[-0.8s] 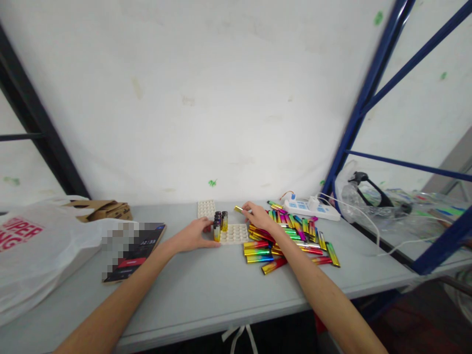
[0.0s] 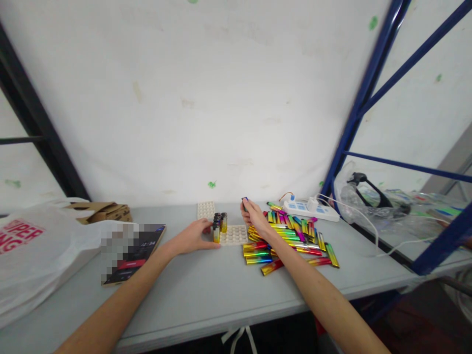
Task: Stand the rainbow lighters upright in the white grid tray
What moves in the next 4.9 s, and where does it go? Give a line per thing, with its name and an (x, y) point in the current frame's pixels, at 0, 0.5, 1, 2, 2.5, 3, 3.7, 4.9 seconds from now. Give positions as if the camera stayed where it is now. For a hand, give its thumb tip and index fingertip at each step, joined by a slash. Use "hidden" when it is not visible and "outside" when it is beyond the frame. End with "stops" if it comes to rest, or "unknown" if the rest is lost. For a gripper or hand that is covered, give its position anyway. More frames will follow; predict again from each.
blue and gold lighter: (246, 206) (247, 211) (235, 221) (226, 225) (226, 225) (226, 225) (226, 225) hidden
red and gold lighter: hidden hidden hidden (265, 210) (253, 202) (246, 211) (241, 212) (226, 228)
right hand: (242, 199)/(242, 210) (239, 206)/(244, 217) (231, 215)/(238, 223) (261, 210)/(263, 210) (249, 205)/(247, 206) (236, 207)/(242, 219) (233, 211)/(236, 218) (253, 212)/(254, 214)

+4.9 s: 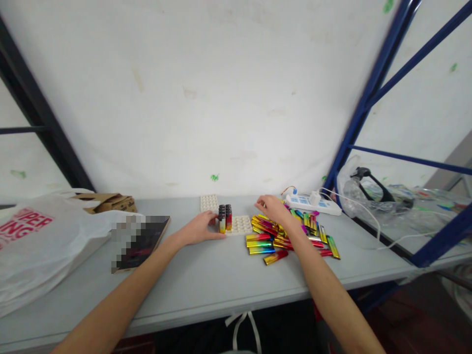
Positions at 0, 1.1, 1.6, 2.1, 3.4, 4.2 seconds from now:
magenta and gold lighter: hidden (249, 202) (245, 212) (249, 203) (244, 209) (229, 223)
right hand: (255, 205)/(256, 207) (249, 202)/(248, 196) (246, 200)/(240, 206) (242, 200)/(245, 207) (237, 208)/(241, 215) (229, 222)/(239, 226)

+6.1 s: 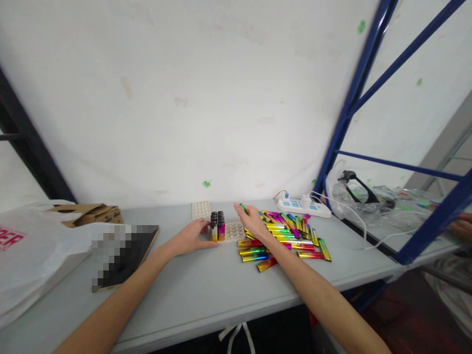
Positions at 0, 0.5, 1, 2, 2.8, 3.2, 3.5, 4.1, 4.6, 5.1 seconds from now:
green and gold lighter: (244, 209) (243, 210) (244, 211) (227, 221) stops
green and gold lighter: hidden hidden hidden hidden (252, 202) (247, 203) (243, 211) (243, 211) (241, 208) (230, 224)
right hand: (235, 205)/(244, 217) (234, 206)/(243, 217) (235, 207)/(241, 218) (226, 224)/(230, 224) (248, 203)/(247, 199) (240, 201)/(243, 210) (234, 207)/(243, 220) (235, 208)/(244, 219) (234, 207)/(236, 213) (228, 220)/(237, 226)

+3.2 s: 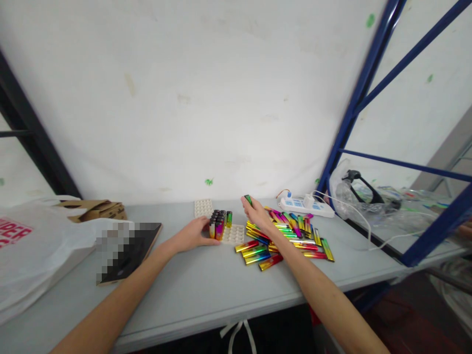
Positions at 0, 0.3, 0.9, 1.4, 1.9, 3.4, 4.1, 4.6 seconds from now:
green and gold lighter: (249, 202) (245, 210) (246, 210) (243, 207) (231, 222) stops
magenta and gold lighter: hidden hidden hidden hidden hidden (266, 206) (247, 206) (242, 210)
right hand: (242, 199)/(245, 208) (236, 206)/(245, 219) (237, 207)/(246, 218) (236, 205)/(238, 212) (230, 219)/(239, 225) (265, 209)/(265, 205) (241, 201)/(245, 209) (239, 200)/(243, 216)

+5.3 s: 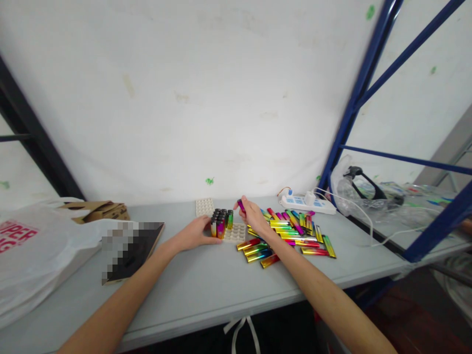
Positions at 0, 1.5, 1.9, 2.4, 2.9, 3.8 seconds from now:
magenta and gold lighter: (242, 206) (230, 223) stops
red and gold lighter: (248, 244) (248, 244) (245, 230) (248, 196) (251, 209) (238, 226)
right hand: (242, 198)/(236, 212) (251, 240)/(249, 239) (249, 231)/(248, 227) (244, 193)/(243, 198) (243, 207)/(249, 216) (231, 221)/(240, 227)

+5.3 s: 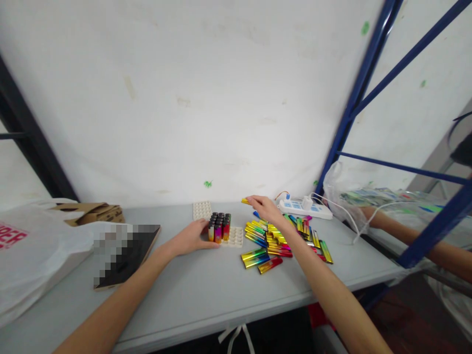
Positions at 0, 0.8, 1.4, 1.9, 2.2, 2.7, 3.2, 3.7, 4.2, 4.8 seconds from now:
red and gold lighter: (250, 202) (251, 212) (249, 214) (235, 235) (229, 234) stops
blue and gold lighter: (259, 217) (259, 217) (259, 217) (259, 217) (259, 217) (259, 217) (258, 213) (257, 209) (250, 211) (248, 216)
right hand: (247, 200)/(244, 203) (240, 208)/(248, 219) (240, 210)/(246, 221) (230, 227)/(237, 233) (228, 231)/(232, 235) (223, 234)/(228, 235) (251, 209)/(251, 212) (256, 211)/(253, 206) (248, 201)/(247, 216) (246, 206)/(247, 221)

